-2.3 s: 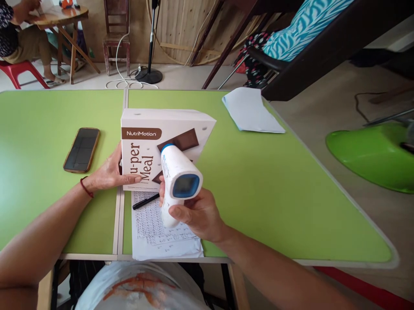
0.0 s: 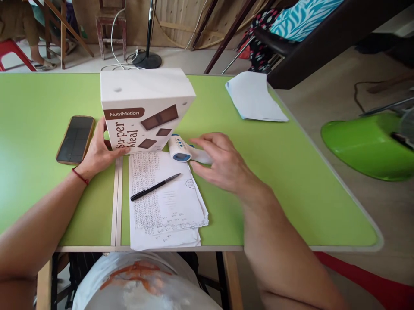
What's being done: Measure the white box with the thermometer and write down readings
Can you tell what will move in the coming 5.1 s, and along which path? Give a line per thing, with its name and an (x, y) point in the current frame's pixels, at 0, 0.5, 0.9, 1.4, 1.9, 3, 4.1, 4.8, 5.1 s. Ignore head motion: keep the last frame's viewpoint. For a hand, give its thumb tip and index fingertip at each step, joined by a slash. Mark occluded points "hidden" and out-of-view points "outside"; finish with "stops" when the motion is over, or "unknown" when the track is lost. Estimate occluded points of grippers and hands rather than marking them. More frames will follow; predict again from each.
black pen: (155, 187) (167, 164) (201, 176) (197, 176) (195, 177) (197, 176) (198, 175) (200, 175) (191, 190)
left hand: (131, 151)/(117, 118) (130, 159)/(115, 121) stops
right hand: (189, 161)/(182, 148) (175, 174)/(175, 176) (167, 173)/(171, 176) (165, 173)/(170, 180) (166, 174)/(170, 180) (167, 174)/(172, 178) (169, 172)/(173, 178) (170, 172)/(174, 179) (178, 170)/(173, 176)

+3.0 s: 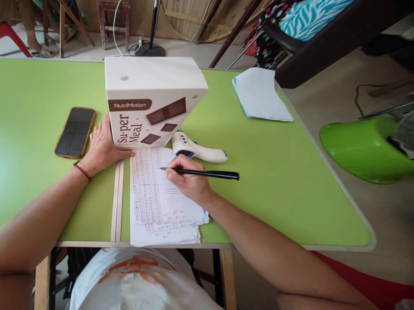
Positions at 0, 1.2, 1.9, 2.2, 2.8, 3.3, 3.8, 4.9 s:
white NutriMotion box: (151, 104) (151, 105) (151, 104) (151, 103) (149, 104) (148, 103) (162, 125) (164, 127)
white and blue infrared thermometer: (193, 149) (193, 149) (193, 149) (193, 149) (190, 148) (197, 136) (211, 168) (181, 166)
black pen: (200, 173) (201, 172) (203, 172) (194, 187) (149, 199) stops
left hand: (130, 155)/(119, 116) (130, 156)/(118, 118) (130, 155)/(118, 117) (130, 155)/(118, 115) (133, 142)/(112, 104) (131, 139)/(110, 103) (142, 153)/(131, 131) (143, 163)/(138, 133)
right hand: (168, 170)/(173, 175) (171, 169)/(175, 175) (171, 169)/(176, 175) (180, 167)/(175, 172) (193, 157)/(188, 140) (191, 148)/(194, 135) (186, 200)/(184, 180) (162, 190)/(166, 184)

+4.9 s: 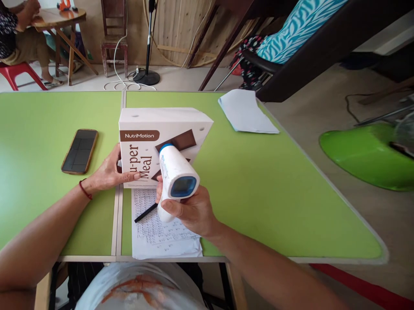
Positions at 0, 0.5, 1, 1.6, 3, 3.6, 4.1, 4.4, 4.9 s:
white NutriMotion box: (159, 145) (159, 145) (157, 145) (157, 145) (142, 128) (145, 126) stops
white and blue infrared thermometer: (175, 180) (174, 180) (172, 179) (171, 179) (189, 163) stops
black pen: (148, 211) (148, 211) (148, 211) (148, 211) (155, 203) (197, 181) (195, 186) stops
left hand: (142, 177)/(137, 151) (142, 178)/(139, 153) (140, 177)/(137, 152) (140, 179)/(137, 158) (134, 169)/(122, 136) (133, 170)/(123, 141) (130, 167)/(123, 140) stops
right hand: (158, 202)/(163, 196) (155, 203)/(160, 193) (154, 203)/(159, 191) (152, 206)/(156, 192) (173, 192)/(165, 192) (166, 181)/(170, 182) (167, 181)/(173, 188) stops

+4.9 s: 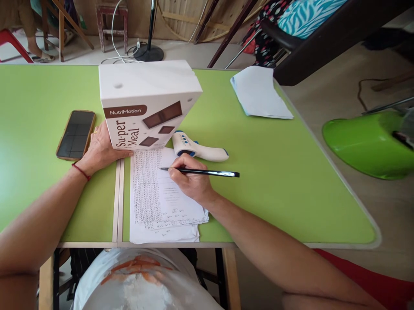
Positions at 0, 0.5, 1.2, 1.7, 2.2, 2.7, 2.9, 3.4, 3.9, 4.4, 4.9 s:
white NutriMotion box: (146, 107) (147, 106) (147, 106) (147, 107) (146, 107) (146, 107) (146, 107) (146, 107) (143, 108) (142, 109) (157, 128)
white and blue infrared thermometer: (194, 148) (194, 148) (194, 148) (194, 148) (194, 148) (194, 148) (194, 148) (194, 148) (190, 146) (226, 123) (195, 161)
black pen: (200, 171) (199, 172) (201, 172) (203, 171) (204, 170) (202, 171) (203, 171) (171, 197) (153, 197) stops
left hand: (130, 153)/(122, 123) (129, 154)/(122, 124) (130, 154)/(122, 123) (129, 154)/(123, 123) (129, 153)/(123, 123) (129, 153)/(123, 122) (130, 154)/(123, 122) (134, 152)/(117, 112) (132, 146)/(115, 110) (126, 137)/(110, 107) (141, 151)/(133, 126)
right hand: (171, 169)/(176, 174) (170, 169)/(175, 174) (172, 169)/(177, 175) (173, 168)/(178, 174) (173, 168)/(178, 173) (173, 168)/(179, 174) (174, 168)/(179, 175) (183, 172)/(174, 180) (196, 157)/(188, 140) (199, 149)/(208, 133) (178, 185)/(177, 178)

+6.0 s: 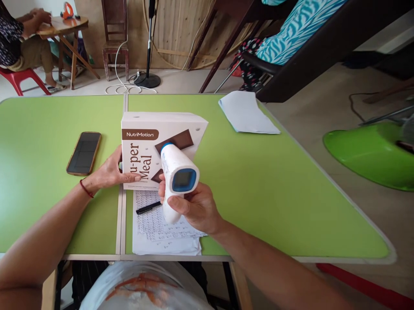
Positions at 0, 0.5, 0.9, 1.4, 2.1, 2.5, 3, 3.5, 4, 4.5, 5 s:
white NutriMotion box: (159, 147) (159, 147) (158, 148) (153, 144) (138, 128) (140, 129) (143, 126) stops
white and blue infrared thermometer: (177, 177) (177, 177) (176, 178) (186, 173) (186, 162) stops
black pen: (151, 207) (151, 207) (151, 207) (151, 207) (151, 207) (151, 207) (222, 176) (195, 188) stops
left hand: (142, 181)/(141, 149) (141, 182)/(141, 150) (142, 181)/(140, 154) (139, 173)/(136, 153) (131, 159)/(122, 134) (132, 170)/(123, 138) unknown
right hand: (163, 200)/(163, 196) (164, 200)/(162, 194) (163, 202)/(163, 194) (177, 200)/(172, 188) (185, 172)/(179, 158) (185, 184)/(176, 181) (181, 179)/(183, 180) (169, 183)/(176, 190) (166, 183)/(174, 190) (168, 184)/(174, 190) (170, 184)/(175, 190)

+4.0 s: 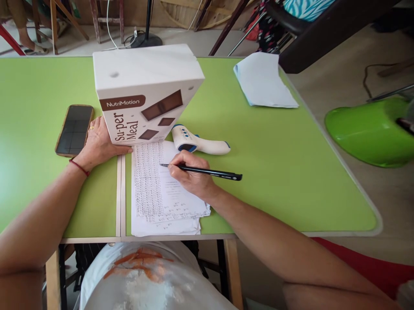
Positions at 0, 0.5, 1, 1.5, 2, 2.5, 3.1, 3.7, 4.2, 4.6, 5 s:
black pen: (201, 171) (203, 170) (202, 171) (205, 170) (206, 169) (206, 169) (202, 193) (207, 164) (206, 165) (212, 164) (196, 191)
left hand: (130, 153)/(121, 122) (130, 153)/(121, 121) (130, 152)/(120, 120) (128, 151)/(121, 119) (128, 151)/(120, 119) (128, 151)/(120, 119) (132, 147)/(120, 112) stops
right hand: (167, 164)/(174, 171) (169, 164)/(175, 171) (170, 165)/(176, 171) (173, 164)/(178, 170) (174, 164)/(179, 170) (174, 165)/(179, 170) (186, 161)/(182, 166) (174, 162)/(180, 168) (173, 163)/(179, 169) (177, 161)/(182, 167) (182, 165)/(176, 172)

